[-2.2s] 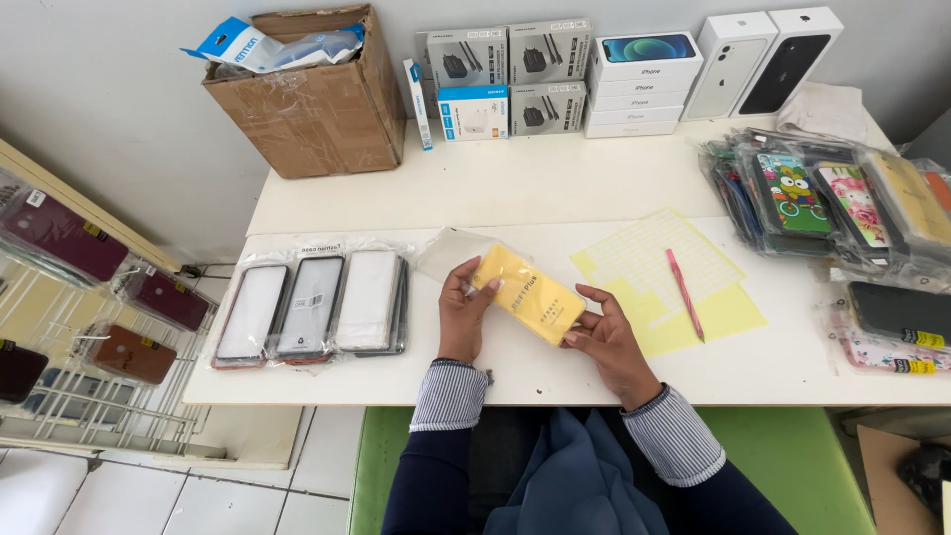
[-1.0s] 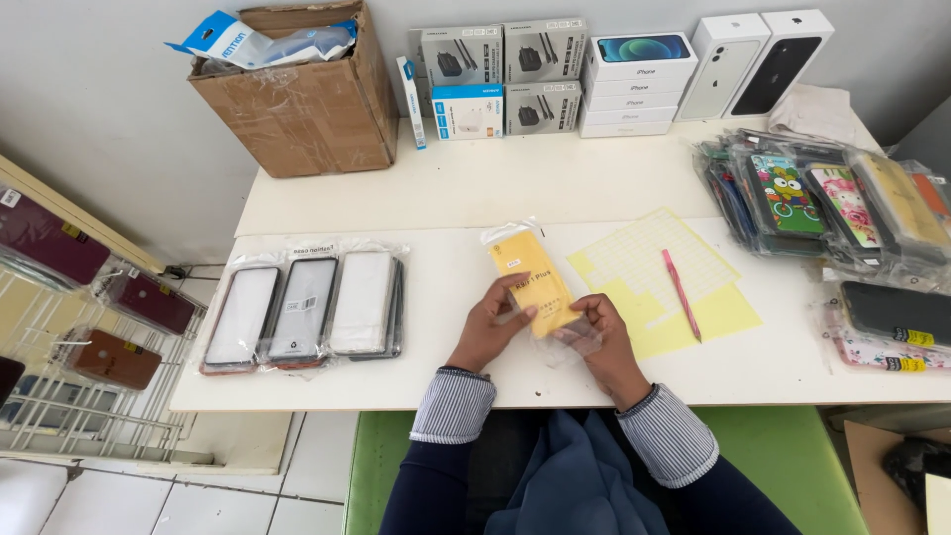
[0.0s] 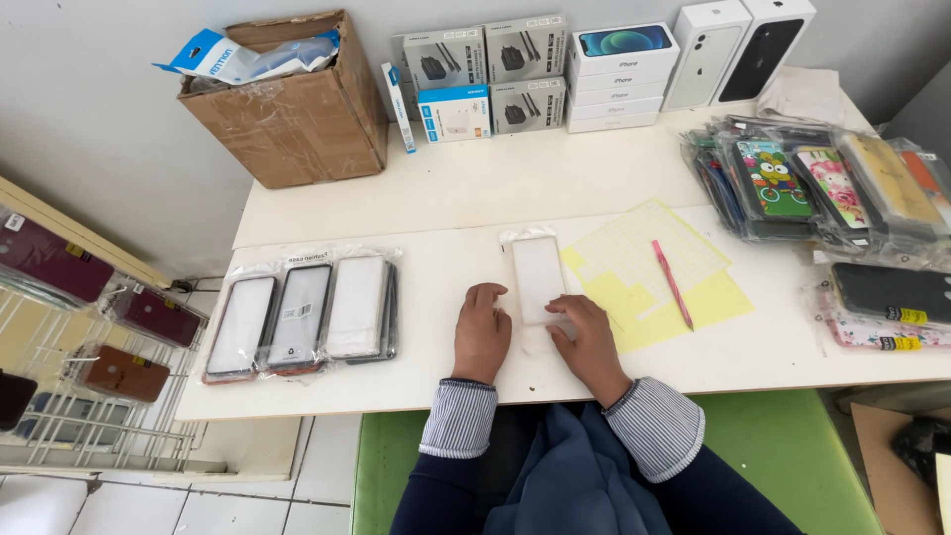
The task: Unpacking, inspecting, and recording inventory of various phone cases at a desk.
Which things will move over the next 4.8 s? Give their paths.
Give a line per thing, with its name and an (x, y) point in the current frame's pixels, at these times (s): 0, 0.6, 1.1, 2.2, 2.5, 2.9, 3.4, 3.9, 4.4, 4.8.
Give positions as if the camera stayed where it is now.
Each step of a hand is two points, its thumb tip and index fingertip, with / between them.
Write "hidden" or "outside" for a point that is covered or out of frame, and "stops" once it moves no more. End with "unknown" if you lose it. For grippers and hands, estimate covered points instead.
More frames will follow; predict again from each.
clear phone case with yellow card in plastic sleeve: (538, 278) (533, 279) (529, 281) (524, 291) (524, 291) (518, 291) (512, 290) (510, 289) (569, 356) (581, 334)
left hand: (496, 314)/(503, 295) (529, 337)/(527, 321) (549, 371)/(522, 321) (519, 345)/(508, 328) (514, 325)/(504, 329) (505, 327)/(509, 315) (498, 331)/(507, 316) (501, 331)/(499, 311) (485, 325)/(475, 302) (580, 379)/(559, 341)
right hand: (550, 325)/(547, 309) (561, 325)/(553, 315) (549, 362)/(551, 327) (556, 325)/(561, 323) (551, 314)/(555, 315) (543, 310)/(549, 311) (541, 317)/(526, 319) (538, 351)/(517, 328) (591, 405)/(580, 391) (601, 387)/(624, 388)

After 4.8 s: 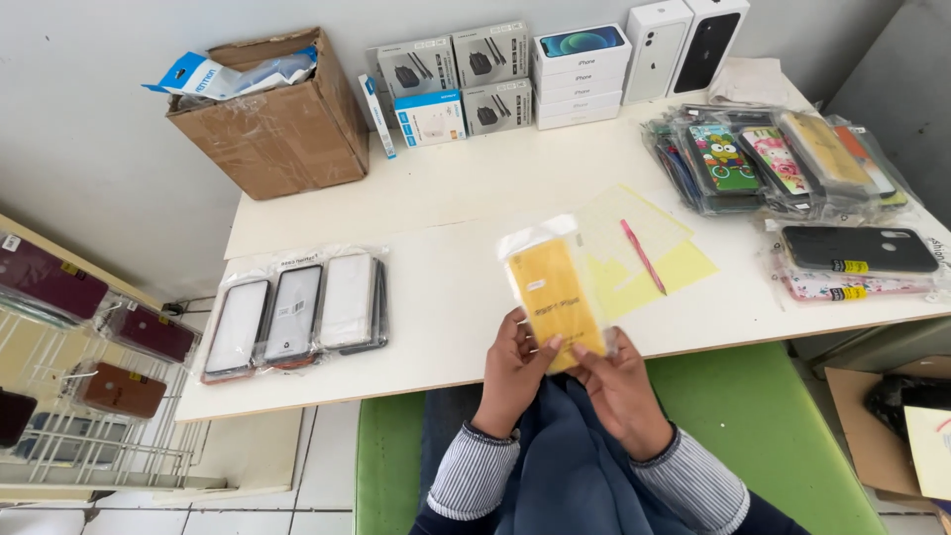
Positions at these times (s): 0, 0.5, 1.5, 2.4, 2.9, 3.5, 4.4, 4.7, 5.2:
clear phone case with yellow card in plastic sleeve: (556, 302) (557, 318) (532, 304) (551, 318) (539, 312) (551, 314) (536, 328) (543, 320) (544, 310)
left hand: (557, 340)/(537, 310) (560, 351)/(540, 316) (548, 354)/(532, 305) (543, 362)/(534, 327) (527, 346)/(519, 327) (556, 360)/(535, 334) (533, 362)/(518, 335) (531, 360)/(519, 329) (528, 354)/(510, 322)
right hand: (577, 348)/(598, 347) (577, 354)/(603, 334) (566, 363)/(581, 359) (581, 346)/(600, 325) (551, 372)/(566, 345) (593, 349)/(608, 342) (574, 368)/(597, 354) (582, 360)/(603, 349) (578, 354)/(601, 343)

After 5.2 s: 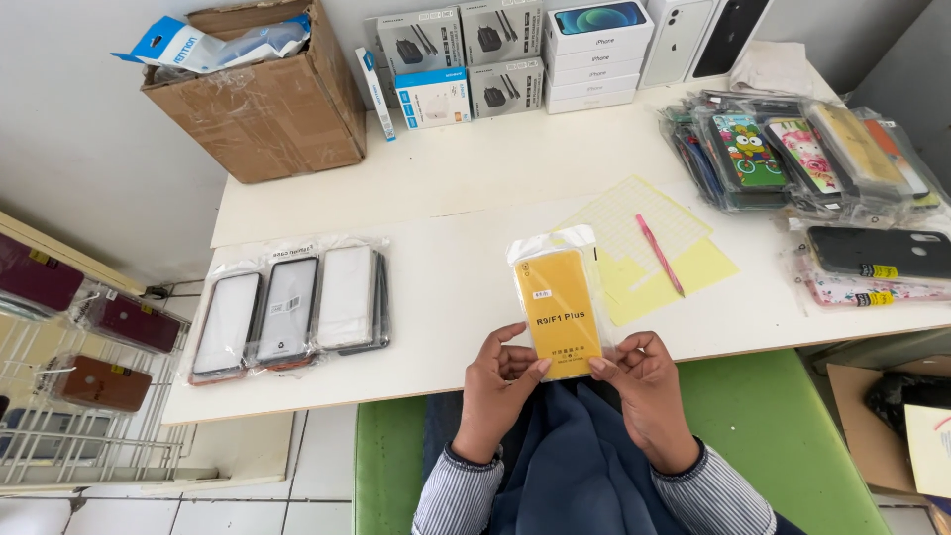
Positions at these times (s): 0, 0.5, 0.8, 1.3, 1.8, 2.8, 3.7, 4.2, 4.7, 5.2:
clear phone case with yellow card in plastic sleeve: (559, 312) (537, 317) (523, 335) (493, 351) (290, 330) (248, 307) stops
left hand: (547, 364)/(526, 328) (566, 373)/(546, 313) (526, 385)/(516, 337) (459, 425)/(451, 351) (262, 394)/(224, 381) (251, 353)/(198, 348) (638, 303)/(632, 258) (644, 299)/(645, 262) (641, 298)/(634, 261) (740, 214)/(742, 172)
right hand: (597, 362)/(621, 351) (552, 408)/(552, 379) (567, 359)/(579, 320) (505, 321)/(509, 311) (309, 318)/(304, 275) (266, 271)/(246, 253) (644, 294)/(650, 263) (649, 279)/(651, 255) (656, 278)/(653, 257) (748, 187)/(760, 155)

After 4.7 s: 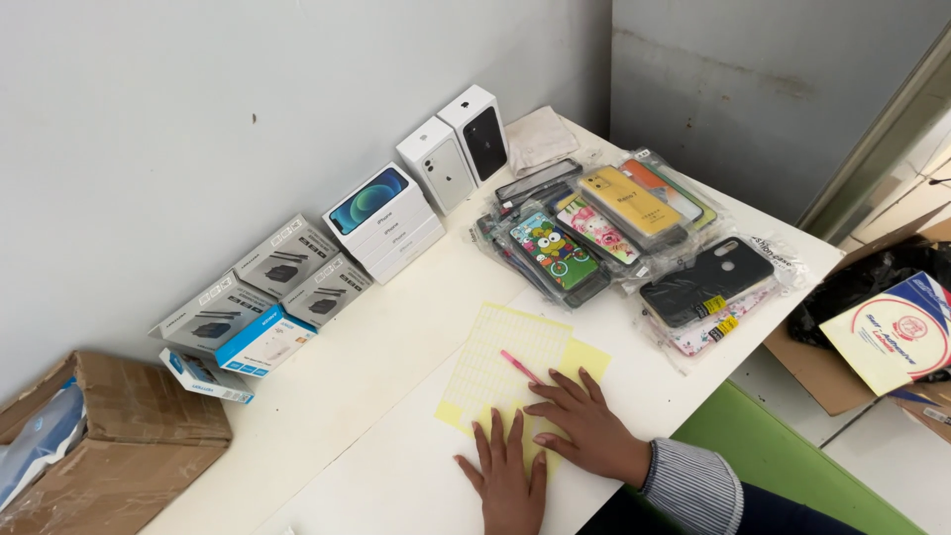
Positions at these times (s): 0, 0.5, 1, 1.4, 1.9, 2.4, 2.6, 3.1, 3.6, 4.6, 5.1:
green cartoon frog phone case in sleeve: (554, 251) (554, 251) (564, 258) (565, 278) (507, 353) (459, 401) (435, 452) (423, 465) (437, 456) (476, 432) (506, 385)
left hand: (541, 452)/(517, 414) (571, 332)/(550, 291) (580, 322)/(562, 292) (575, 330)/(541, 299) (510, 421)/(457, 387) (441, 477)/(400, 445) (455, 523)/(425, 459) (433, 508)/(411, 462) (436, 489)/(433, 452) (488, 477)/(471, 452) (524, 421)/(518, 424)
right hand: (538, 438)/(526, 412) (562, 305)/(554, 272) (585, 298)/(576, 285) (635, 302)/(630, 301) (574, 369)/(565, 363) (495, 443)/(506, 419) (481, 482)/(483, 472) (488, 479)/(488, 417) (485, 496)/(499, 467) (510, 446)/(521, 434) (570, 347)/(550, 334)

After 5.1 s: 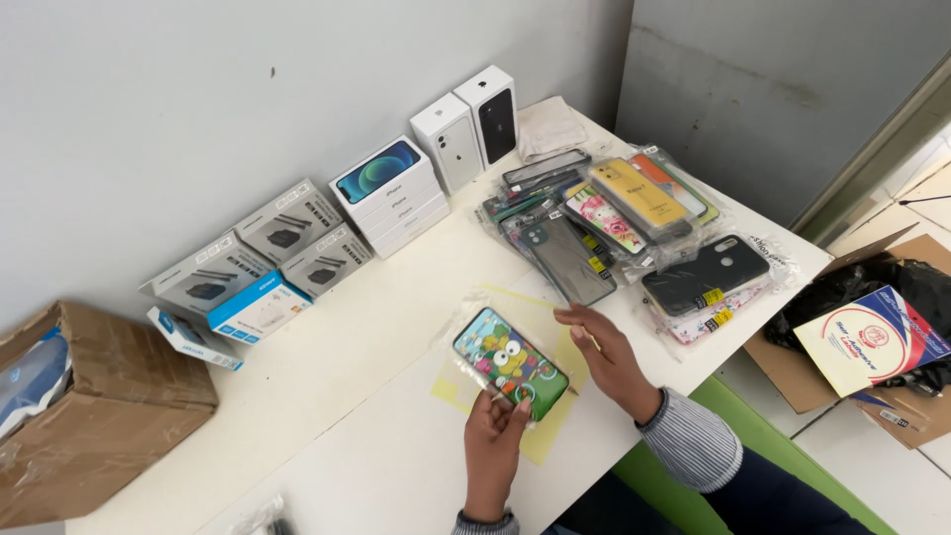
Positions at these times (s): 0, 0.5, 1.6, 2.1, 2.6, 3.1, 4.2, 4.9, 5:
green cartoon frog phone case in sleeve: (510, 364) (547, 296) (582, 260) stops
dark green translucent phone case: (568, 259) (570, 249) (547, 298) (434, 427) (380, 354) (366, 345) (364, 346) (347, 347) (339, 348)
clear Fashion Case plastic sleeve: (569, 259) (570, 248) (543, 294) (428, 422) (375, 350) (360, 340) (362, 343) (347, 347) (339, 348)
left hand: (527, 399)/(521, 402) (551, 320)/(542, 300) (519, 307)/(532, 282) (422, 430)/(413, 407) (381, 363)/(335, 358) (369, 353)/(337, 343) (356, 353)/(337, 339) (340, 358)/(312, 358) (336, 360)/(299, 376)
right hand: (577, 330)/(556, 317) (585, 311)/(562, 276) (596, 326)/(579, 317) (494, 440)/(484, 394) (412, 376)/(411, 342) (403, 361)/(400, 338) (404, 361)/(389, 336) (395, 359)/(397, 358) (397, 351)/(399, 352)

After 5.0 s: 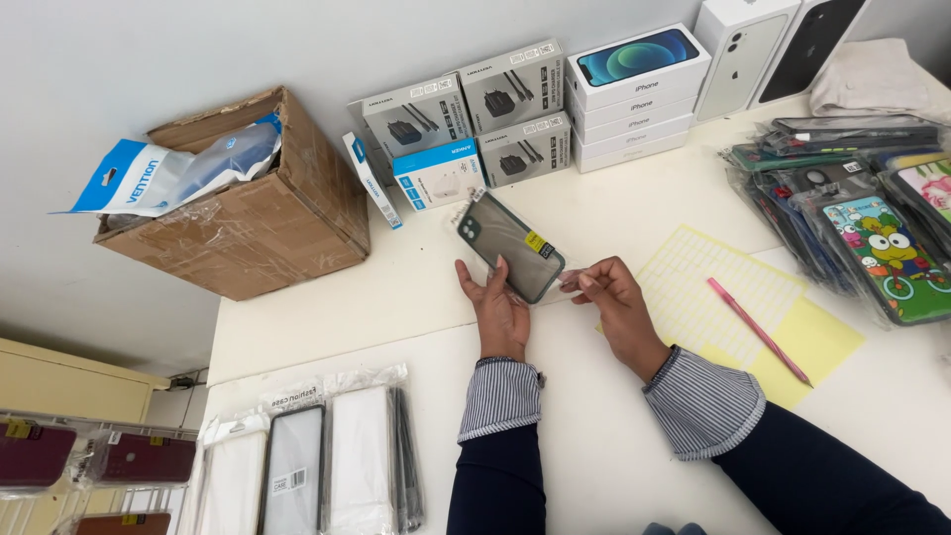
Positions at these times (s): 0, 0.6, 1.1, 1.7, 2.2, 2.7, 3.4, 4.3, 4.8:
dark green translucent phone case: (510, 247) (508, 246) (524, 250) (517, 246) (525, 246) (558, 264) (584, 223) (507, 274) (499, 272)
clear Fashion Case plastic sleeve: (510, 247) (507, 246) (521, 248) (516, 246) (522, 245) (490, 251) (528, 258) (542, 244) (542, 244)
white case insert sheet: hidden hidden hidden hidden hidden hidden hidden (576, 201) (625, 223)
left hand: (505, 258)/(454, 261) (501, 254)/(487, 249) (519, 251)/(505, 242) (513, 248)/(499, 239) (520, 249)/(505, 237) (487, 253)/(461, 248) (517, 273)/(488, 217) (440, 250)/(462, 222) (433, 249)/(450, 221)
right hand: (582, 275)/(581, 277) (596, 281)/(607, 244) (570, 292)/(596, 254) (578, 287)/(582, 263) (575, 283)/(575, 270) (593, 268)/(605, 271) (601, 266)/(620, 267) (559, 309)/(587, 241) (550, 309)/(569, 260)

